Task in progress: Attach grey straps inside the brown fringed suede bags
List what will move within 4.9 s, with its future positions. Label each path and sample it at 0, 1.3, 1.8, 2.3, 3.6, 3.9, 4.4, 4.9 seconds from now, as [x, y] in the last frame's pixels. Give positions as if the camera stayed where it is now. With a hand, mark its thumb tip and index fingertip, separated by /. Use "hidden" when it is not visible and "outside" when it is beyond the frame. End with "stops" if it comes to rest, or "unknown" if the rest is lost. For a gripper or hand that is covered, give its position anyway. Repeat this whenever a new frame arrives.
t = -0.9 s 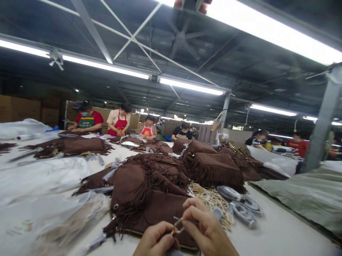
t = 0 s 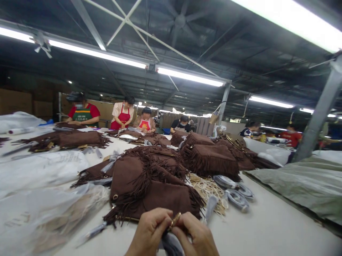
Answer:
coiled grey strap with gold clasp: [172, 245] [191, 253] [200, 250] [199, 242] [204, 252] [203, 246] [197, 231] [196, 231]
left hand: [172, 215]/[173, 228] [155, 187]/[149, 194] [155, 191]/[150, 197] [167, 212]/[170, 216] [177, 206]/[184, 209] [177, 206]/[180, 209] [193, 204]/[187, 207] [192, 210]/[189, 217]
right hand: [175, 226]/[175, 233] [170, 222]/[167, 227] [177, 219]/[178, 223] [179, 198]/[180, 203] [186, 207]/[185, 212] [186, 207]/[181, 208] [192, 189]/[188, 186] [185, 188]/[182, 185]

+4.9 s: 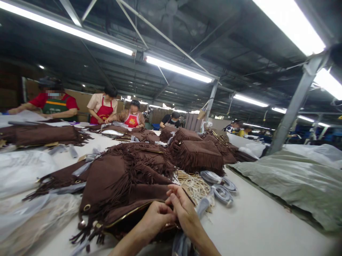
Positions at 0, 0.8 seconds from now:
right hand: [171, 192]/[168, 189] [177, 198]/[175, 205]

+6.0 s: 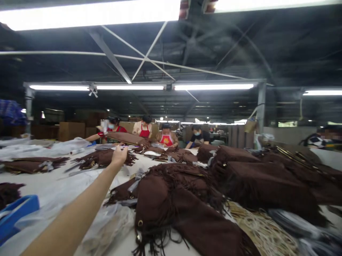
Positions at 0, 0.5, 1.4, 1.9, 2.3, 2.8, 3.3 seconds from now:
brown fringed suede bag: [154, 199] [159, 199] [191, 241] [190, 237] [202, 247] [206, 251] [200, 255]
left hand: [130, 148]/[127, 147] [154, 189]/[153, 189] outside outside outside/[170, 253] outside [160, 248]/outside

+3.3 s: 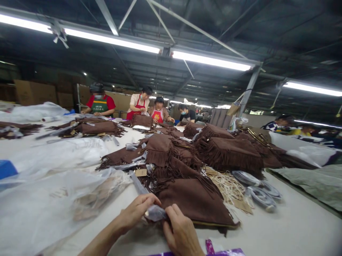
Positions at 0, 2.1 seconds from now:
left hand: [157, 199]/[160, 209] [75, 244]/[79, 254]

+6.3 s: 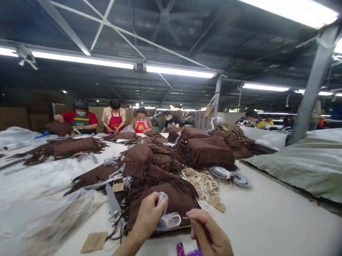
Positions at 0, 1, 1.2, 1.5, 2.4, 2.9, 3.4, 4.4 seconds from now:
coiled grey strap with gold clasp: [162, 212] [167, 224] [163, 225] [164, 231] [136, 222] [134, 228] [138, 231] outside
left hand: [165, 198]/[159, 207] [173, 220]/[169, 233] [169, 222]/[178, 217] [168, 233]/[168, 235] [157, 212]/[159, 223] [160, 222]/[165, 221] [164, 224]/[168, 224] [171, 215]/[169, 228]

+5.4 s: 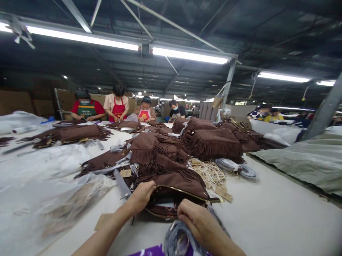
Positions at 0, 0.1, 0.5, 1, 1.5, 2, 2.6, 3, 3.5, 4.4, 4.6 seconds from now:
left hand: [155, 186]/[153, 194] [152, 183]/[151, 191] [149, 182]/[149, 189] [149, 185]/[155, 190] [148, 203]/[158, 197] [148, 199]/[156, 198] [151, 199]/[156, 204] [150, 192]/[153, 197] [162, 201]/[162, 203] [163, 208]/[166, 203] [164, 206]/[165, 207]
right hand: [182, 217]/[181, 223] [175, 211]/[173, 217] [161, 201]/[162, 205] [157, 196]/[161, 202] [159, 203]/[163, 206] [166, 208]/[166, 212] [161, 206]/[160, 210] [170, 215]/[170, 212] [169, 207]/[168, 207] [179, 209]/[176, 214] [172, 208]/[173, 209]

